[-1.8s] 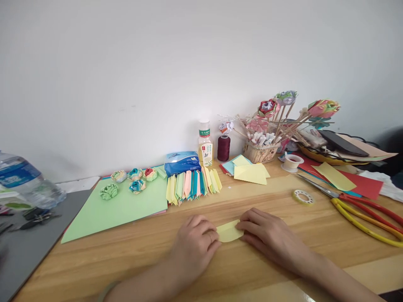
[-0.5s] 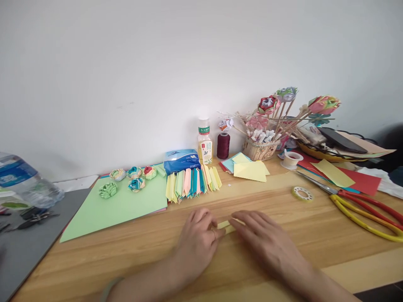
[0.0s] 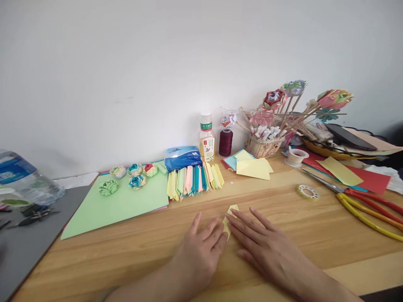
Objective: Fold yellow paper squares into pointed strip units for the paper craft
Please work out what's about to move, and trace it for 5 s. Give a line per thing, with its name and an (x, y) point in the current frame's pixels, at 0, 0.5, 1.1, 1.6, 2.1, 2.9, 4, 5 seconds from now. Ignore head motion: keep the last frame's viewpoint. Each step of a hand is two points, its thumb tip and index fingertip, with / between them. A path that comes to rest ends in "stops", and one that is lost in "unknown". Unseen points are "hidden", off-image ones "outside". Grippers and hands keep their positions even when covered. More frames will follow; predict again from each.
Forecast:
yellow paper piece: (229, 220) (229, 217) (228, 222) (227, 227) (226, 230) (227, 224) (222, 225) hidden
left hand: (220, 248)/(228, 234) (221, 248)/(228, 234) (218, 248)/(229, 238) (217, 244)/(225, 239) (213, 253)/(221, 243) (220, 231)/(219, 236) (213, 224)/(212, 224) (219, 224)/(219, 227)
right hand: (239, 247)/(225, 225) (241, 257)/(225, 228) (247, 235)/(231, 214) (242, 242)/(227, 227) (243, 235)/(234, 233) (236, 224)/(236, 226) (227, 217)/(231, 219) (222, 225)/(223, 222)

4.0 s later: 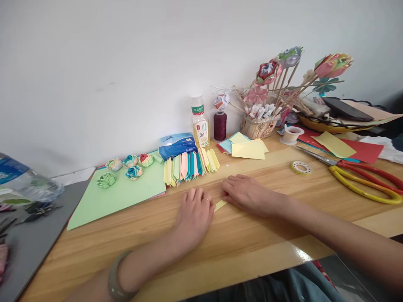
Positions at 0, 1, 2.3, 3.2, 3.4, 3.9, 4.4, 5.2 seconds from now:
yellow paper piece: (220, 205) hidden (226, 186) (235, 202) (234, 181) (214, 159) stops
yellow paper piece: (248, 149) (248, 149) (248, 149) (248, 149) (248, 149) (248, 149) (246, 144) (226, 207)
left hand: (210, 204)/(210, 205) (215, 203)/(216, 206) (209, 179)/(211, 182) (219, 196)/(219, 214) (209, 184)/(213, 200) (212, 185)/(214, 202) (218, 195)/(218, 209) (225, 217)/(224, 220)
right hand: (223, 196)/(228, 198) (219, 204)/(220, 202) (233, 191)/(241, 208) (250, 203)/(250, 214) (254, 181)/(250, 187) (238, 151)/(237, 148) (257, 149)/(258, 151) (238, 215)/(234, 219)

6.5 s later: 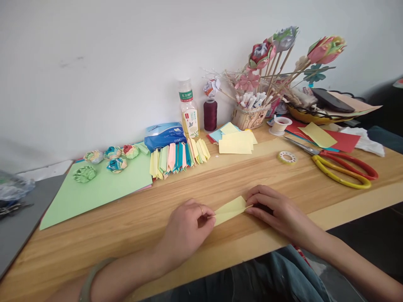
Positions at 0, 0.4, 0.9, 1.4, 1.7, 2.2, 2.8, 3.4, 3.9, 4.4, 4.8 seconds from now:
yellow paper piece: (229, 210) (228, 211) (230, 213) (235, 216) (232, 197) (204, 187) (170, 156) (187, 152) (186, 154) (175, 154) (161, 155)
left hand: (211, 216)/(214, 221) (207, 218)/(210, 221) (205, 221)/(207, 225) (223, 227)/(223, 223) (211, 195)/(217, 197) (199, 176)/(197, 172) (177, 161)/(174, 156) (184, 166)/(179, 164) (177, 168)/(176, 163) (177, 174)/(177, 165) (173, 174)/(172, 166)
right hand: (248, 208)/(249, 211) (247, 205)/(254, 212) (249, 206)/(253, 214) (248, 208)/(247, 205) (238, 189)/(230, 175) (197, 171)/(210, 179) (202, 149)/(207, 150) (211, 149)/(214, 150) (213, 152)/(218, 157) (221, 151)/(226, 158) (223, 151)/(223, 151)

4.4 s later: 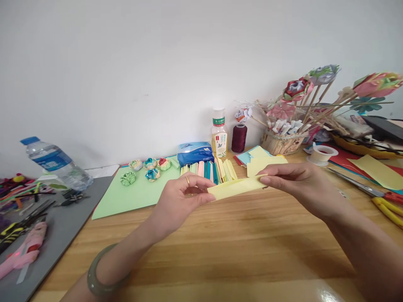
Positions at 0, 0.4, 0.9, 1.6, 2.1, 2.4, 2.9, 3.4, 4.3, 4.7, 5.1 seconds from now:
yellow paper piece: (236, 187) (237, 187) (239, 189) (237, 191) (240, 193) (244, 195) (252, 223) (252, 224) (254, 221) (259, 222) (264, 222)
left hand: (213, 196)/(213, 187) (211, 195)/(209, 187) (209, 194)/(208, 190) (205, 191)/(207, 194) (204, 192)/(207, 194) (207, 194)/(211, 198) (228, 226)/(232, 236) (235, 232)/(233, 235) (253, 229)/(254, 224) (252, 231)/(257, 226) (252, 232)/(261, 228)
right hand: (258, 181)/(260, 187) (259, 181)/(257, 180) (262, 183)/(262, 184) (265, 188)/(270, 193) (271, 189)/(276, 196) (276, 190)/(281, 198) (276, 220)/(280, 225) (285, 226)/(274, 229) (267, 232)/(259, 229) (272, 226)/(265, 224) (277, 230)/(263, 216)

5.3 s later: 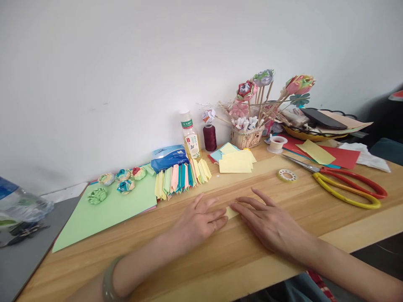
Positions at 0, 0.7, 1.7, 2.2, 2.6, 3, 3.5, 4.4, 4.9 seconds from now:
yellow paper piece: (230, 212) (223, 213) (217, 211) (226, 212) (225, 201) (222, 210) stops
left hand: (217, 224)/(228, 220) (191, 235)/(208, 229) (212, 231)/(223, 232) (227, 218)/(223, 207) (219, 214)/(218, 213) (211, 220)/(218, 210) (211, 232)/(213, 232) (209, 241)/(214, 233) (206, 227)/(212, 220)
right hand: (249, 216)/(231, 207) (222, 246)/(208, 218) (234, 218)/(231, 220) (224, 219)/(215, 202) (232, 217)/(221, 212) (228, 220)/(224, 225) (222, 219)/(224, 227) (225, 218)/(227, 229) (225, 216)/(227, 225)

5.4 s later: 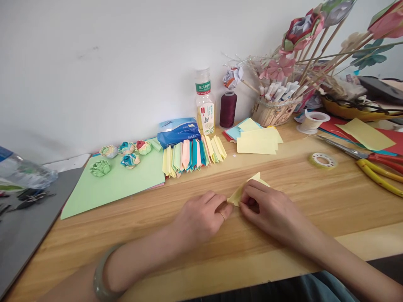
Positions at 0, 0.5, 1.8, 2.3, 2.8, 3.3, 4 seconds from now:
yellow paper piece: (242, 190) (244, 190) (250, 218) (249, 221) (249, 220) (250, 219) (236, 193)
left hand: (227, 210)/(229, 207) (229, 208)/(223, 208) (220, 208)/(230, 203) (214, 206)/(231, 206) (202, 200)/(230, 205) (203, 199)/(230, 206) (230, 217)/(232, 208)
right hand: (246, 200)/(248, 209) (251, 208)/(241, 211) (240, 193)/(235, 196) (243, 201)/(236, 201) (243, 201)/(236, 202) (267, 203)/(251, 205) (243, 217)/(239, 207)

